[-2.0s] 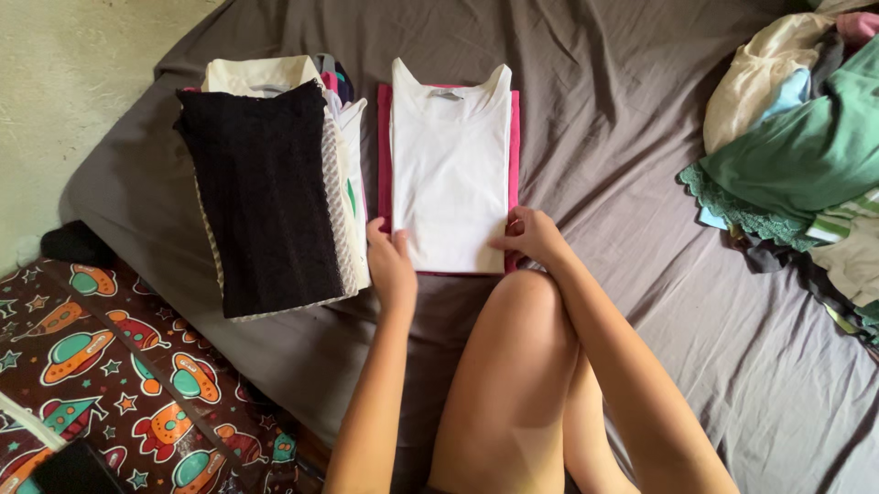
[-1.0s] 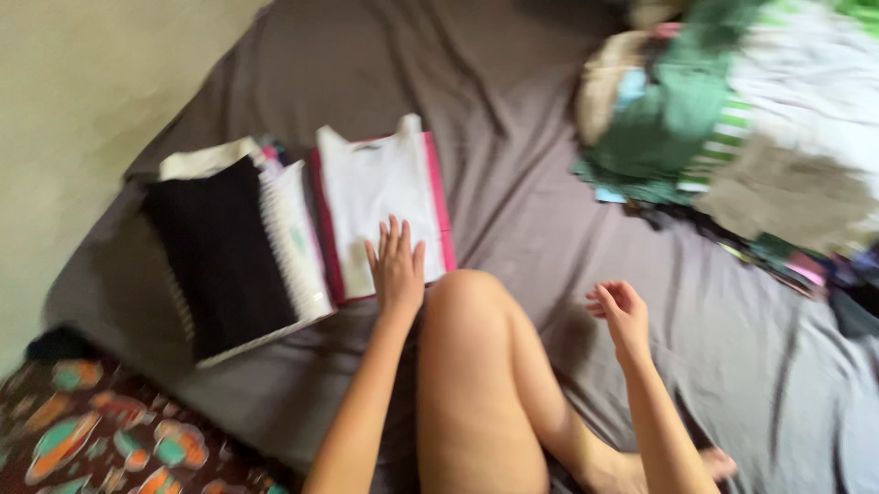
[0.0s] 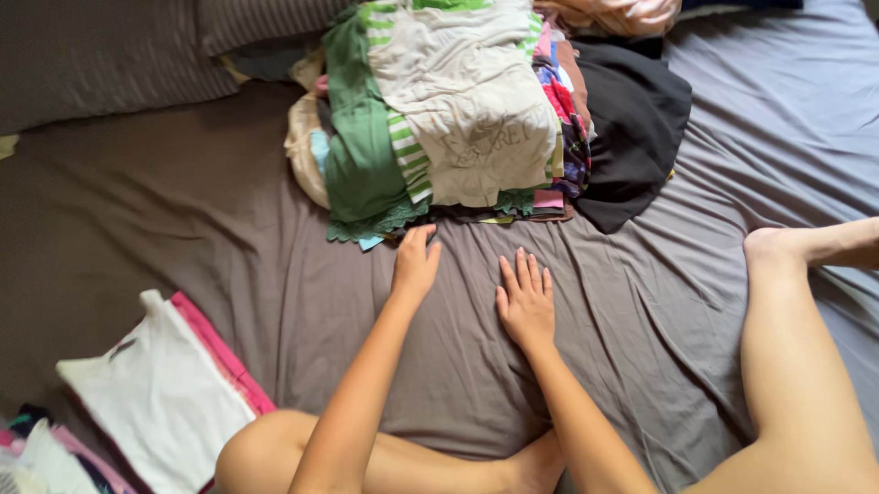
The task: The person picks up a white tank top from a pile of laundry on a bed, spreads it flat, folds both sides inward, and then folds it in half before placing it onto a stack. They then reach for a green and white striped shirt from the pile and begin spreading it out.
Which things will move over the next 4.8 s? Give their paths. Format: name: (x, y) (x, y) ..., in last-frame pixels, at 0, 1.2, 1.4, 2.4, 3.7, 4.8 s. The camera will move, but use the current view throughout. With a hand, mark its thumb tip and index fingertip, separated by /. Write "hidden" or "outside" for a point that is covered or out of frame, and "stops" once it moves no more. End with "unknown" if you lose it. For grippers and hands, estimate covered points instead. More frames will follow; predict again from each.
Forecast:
white tank top with knotted straps: (470, 99) (470, 94) (462, 169) (501, 328) (481, 275) (450, 301)
left hand: (437, 246)/(432, 231) (449, 199)/(452, 193) (436, 263)/(444, 246) (458, 381)/(477, 370) (421, 293)/(417, 272) (295, 294)/(299, 288)
right hand: (499, 290)/(505, 258) (492, 285)/(498, 252) (493, 291)/(519, 262) (597, 409)/(584, 405) (604, 319)/(605, 311) (580, 353)/(593, 348)

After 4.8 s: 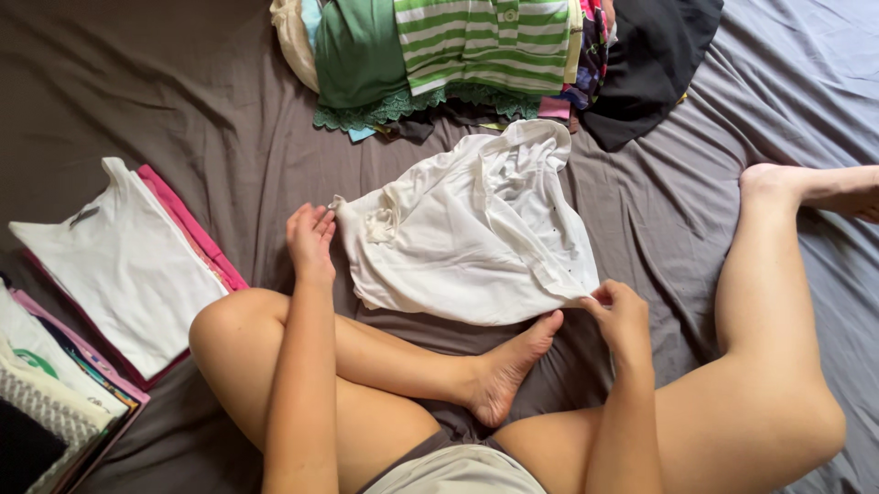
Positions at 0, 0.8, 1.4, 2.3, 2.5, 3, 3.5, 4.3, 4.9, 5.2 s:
white tank top with knotted straps: (467, 233) (507, 215) (512, 213) (524, 214) (524, 212) (524, 215) (492, 227) (547, 231) (531, 304) (551, 167)
left hand: (307, 211)/(309, 207) (395, 235)/(392, 206) (446, 192)/(424, 189) (448, 191)/(432, 198) (450, 195)/(436, 201) (354, 199)/(355, 190) (316, 198)/(312, 200) (357, 189)/(359, 196) (343, 232)/(347, 234) outside/(334, 6)
right hand: (588, 299)/(601, 296) (675, 261)/(668, 262) (663, 264)/(660, 261) (639, 275)/(659, 253) (639, 275)/(659, 254) (660, 270)/(680, 251) (648, 264)/(656, 256) (807, 239)/(807, 241) (757, 256)/(746, 258) (868, 82)/(846, 93)

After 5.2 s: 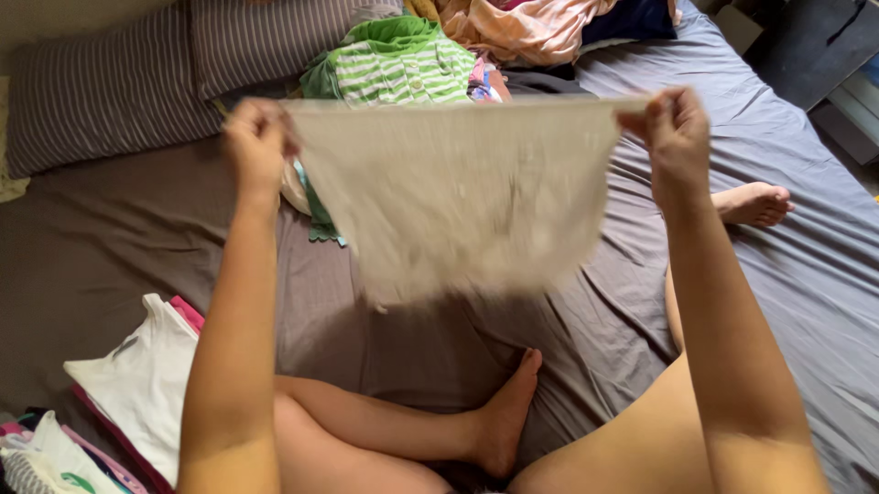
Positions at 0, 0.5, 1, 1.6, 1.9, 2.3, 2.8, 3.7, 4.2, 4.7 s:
white tank top with knotted straps: (464, 199) (462, 174) (476, 261) (475, 262) (475, 261) (471, 258) (471, 257) (483, 259) (482, 270) (486, 276)
left hand: (278, 111)/(281, 117) (347, 274)/(346, 269) (379, 365)/(378, 358) (360, 292)/(350, 288) (365, 295)/(357, 295) (359, 291)/(356, 289) (352, 302)/(330, 304) (391, 271)/(388, 259) (545, 212)/(551, 206) (546, 205)/(547, 202)
right hand: (652, 98)/(645, 108) (606, 256)/(603, 255) (595, 344)/(600, 343) (571, 303)/(587, 312) (538, 316)/(549, 313) (539, 319)/(551, 314) (538, 319)/(550, 313) (595, 275)/(603, 275) (581, 301)/(594, 303) (576, 308)/(590, 311)

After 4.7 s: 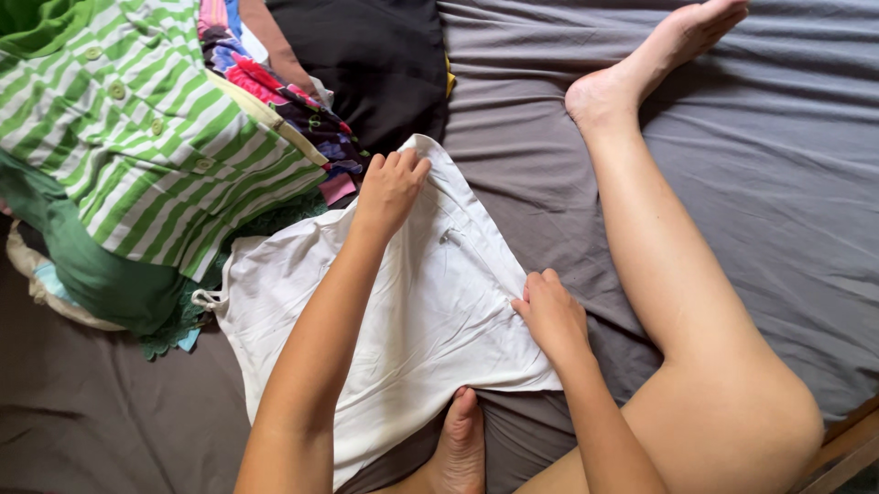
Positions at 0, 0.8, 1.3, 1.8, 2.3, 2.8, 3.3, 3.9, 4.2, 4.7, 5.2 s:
white tank top with knotted straps: (391, 313) (391, 312) (388, 311) (384, 310) (393, 310) (400, 310) (385, 298) (371, 301) (371, 301) (359, 309) (359, 309)
left hand: (420, 175)/(418, 170) (440, 165)/(436, 145) (430, 147)/(414, 135) (428, 119)/(410, 118) (249, 221)/(255, 212) (257, 245)/(249, 238) (201, 244)/(186, 250) (176, 264)/(163, 254) (181, 298)/(174, 298) (140, 301)/(142, 307) (209, 255)/(183, 249)
right hand: (513, 304)/(531, 298) (519, 302)/(543, 296) (507, 279)/(528, 272) (515, 273)/(528, 273) (510, 245)/(518, 233) (441, 116)/(452, 95) (447, 87)/(460, 87) (439, 111)/(454, 98) (400, 221)/(397, 181) (395, 220)/(391, 181) (394, 221)/(389, 182)

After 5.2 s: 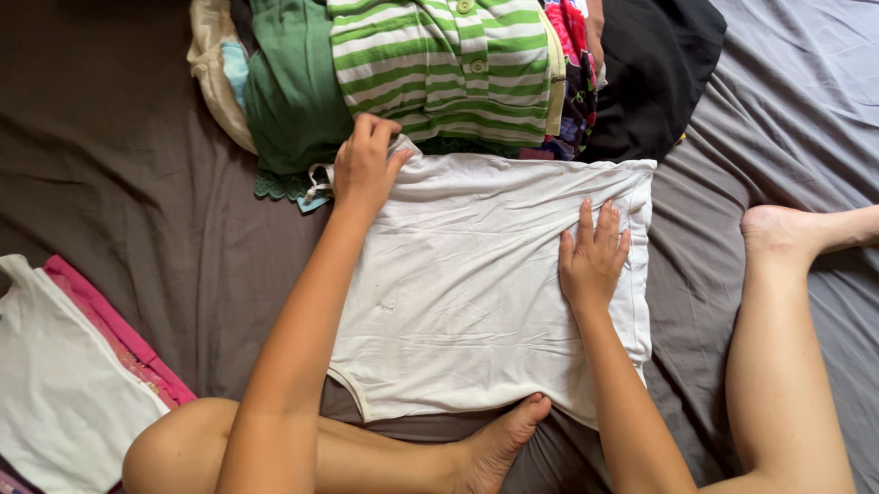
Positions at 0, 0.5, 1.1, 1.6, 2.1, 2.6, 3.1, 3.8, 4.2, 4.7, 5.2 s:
white tank top with knotted straps: (486, 285) (493, 281) (502, 289) (502, 289) (502, 289) (502, 289) (509, 284) (507, 241) (507, 235) (509, 252) (511, 252)
left hand: (407, 150)/(392, 130) (388, 132)/(372, 124) (438, 307)/(428, 261) (410, 306)/(397, 268) (365, 341)/(369, 298) (356, 378)/(360, 353) (337, 353)/(342, 347) (336, 286)/(332, 286) (384, 315)/(376, 280) (409, 298)/(402, 290) (383, 302)/(375, 267)
right hand: (563, 233)/(587, 200) (564, 232)/(586, 199) (569, 233)/(599, 199) (606, 355)/(637, 326) (629, 354)/(650, 324) (611, 443)/(608, 390) (647, 410)/(646, 397) (650, 303)/(680, 279) (632, 312)/(665, 290) (636, 316)/(661, 299) (648, 319)/(670, 301)

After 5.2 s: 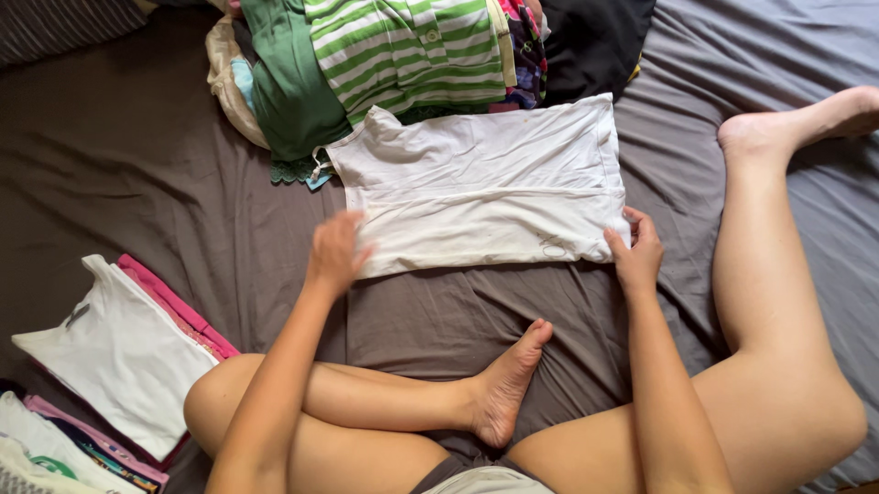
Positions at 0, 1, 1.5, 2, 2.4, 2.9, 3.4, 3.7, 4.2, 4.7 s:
white tank top with knotted straps: (478, 193) (486, 204) (483, 202) (497, 238) stops
left hand: (372, 247)/(360, 216) (348, 272)/(363, 236) (361, 271)/(371, 240) (372, 321)/(386, 284) (462, 280)/(468, 245) (395, 267)/(372, 236) (433, 289)/(415, 252) (409, 281)/(385, 247) (428, 287)/(401, 253) (471, 315)/(452, 270)
right hand: (608, 230)/(625, 211) (644, 242)/(652, 252) (615, 254)/(628, 254) (642, 280)/(663, 276) (510, 279)/(513, 243) (608, 240)/(635, 207) (538, 265)/(550, 227) (598, 243)/(621, 211) (560, 252)/(582, 217) (460, 297)/(460, 255)

